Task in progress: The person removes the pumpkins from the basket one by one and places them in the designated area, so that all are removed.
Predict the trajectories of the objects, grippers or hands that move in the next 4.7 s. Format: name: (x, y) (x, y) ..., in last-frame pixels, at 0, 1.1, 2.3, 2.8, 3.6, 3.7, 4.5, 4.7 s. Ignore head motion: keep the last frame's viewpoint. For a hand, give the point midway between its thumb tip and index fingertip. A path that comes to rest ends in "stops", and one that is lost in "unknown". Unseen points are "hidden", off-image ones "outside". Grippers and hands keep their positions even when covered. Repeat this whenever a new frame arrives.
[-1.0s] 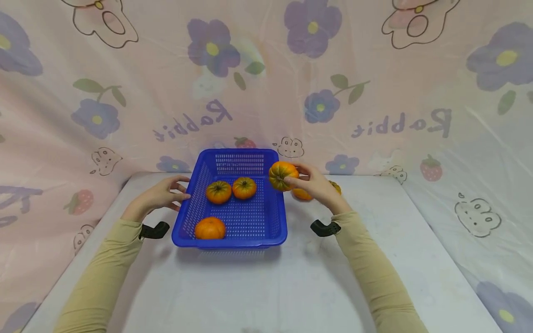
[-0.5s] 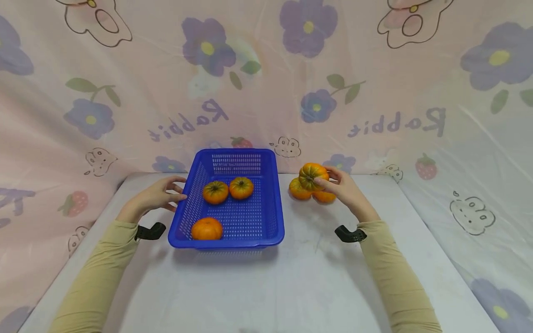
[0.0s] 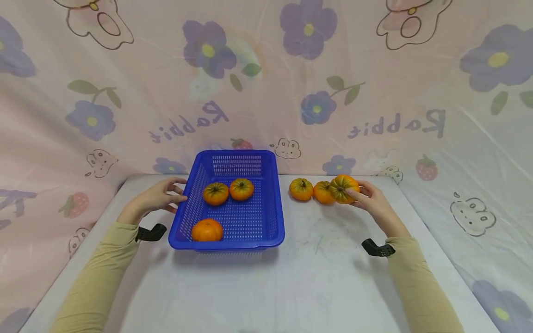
small orange pumpkin: (344, 189) (355, 206) (351, 196) stops
right hand: (352, 185) (368, 203) (365, 193) (367, 193) (372, 195) (372, 196) (375, 184) (359, 176)

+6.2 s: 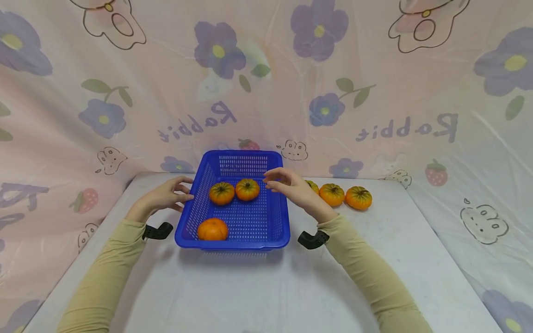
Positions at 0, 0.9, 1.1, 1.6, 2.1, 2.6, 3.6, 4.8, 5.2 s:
small orange pumpkin: (212, 230) (212, 230) (212, 230) (212, 230) (212, 230) (212, 230) (212, 230) (215, 231) (221, 224)
right hand: (268, 179) (229, 198) (223, 201) (217, 213) (214, 220) (212, 221) (213, 232) (214, 234) (220, 226)

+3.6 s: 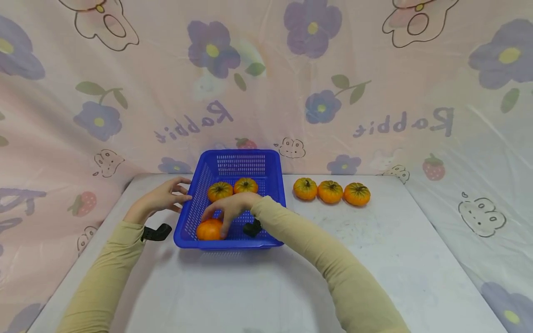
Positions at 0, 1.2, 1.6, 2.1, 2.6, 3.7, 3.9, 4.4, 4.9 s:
small orange pumpkin: (211, 230) (214, 230) (220, 224) (229, 205) (242, 200) (301, 184) (310, 187) (324, 200) (314, 210)
right hand: (211, 232) (213, 233) (218, 226) (227, 207) (241, 201) (304, 184) (314, 187) (326, 199) (318, 210)

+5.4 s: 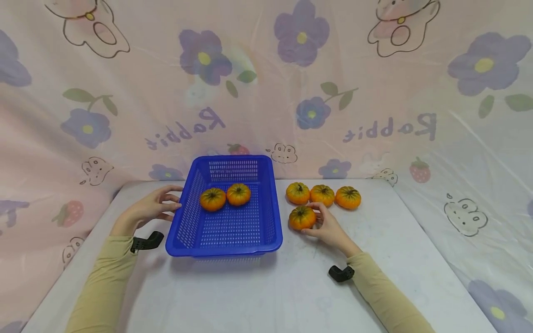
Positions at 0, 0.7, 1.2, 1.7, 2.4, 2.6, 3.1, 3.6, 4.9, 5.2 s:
right hand: (308, 219) (307, 219) (305, 219) (311, 214) (295, 187) (287, 185) (271, 184) (254, 183) (231, 181) (231, 182)

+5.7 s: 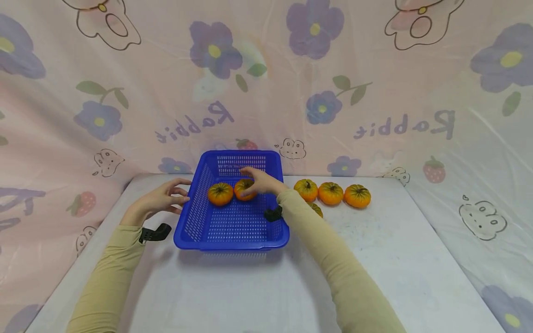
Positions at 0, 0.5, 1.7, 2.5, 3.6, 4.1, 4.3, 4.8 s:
small orange pumpkin: (246, 191) (245, 190) (243, 202) (244, 202) (247, 193) (253, 194) (260, 195) (284, 189)
right hand: (241, 183) (242, 188) (244, 201) (245, 201) (248, 193) (255, 192) (263, 192) (288, 187)

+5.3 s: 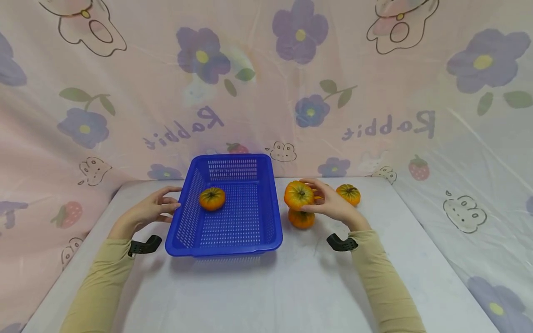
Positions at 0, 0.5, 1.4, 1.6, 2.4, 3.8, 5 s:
small orange pumpkin: (299, 195) (318, 203) (329, 215) (330, 215) (329, 216) (322, 217) (322, 217)
right hand: (304, 194) (324, 202) (336, 213) (336, 214) (336, 215) (346, 203) (266, 183)

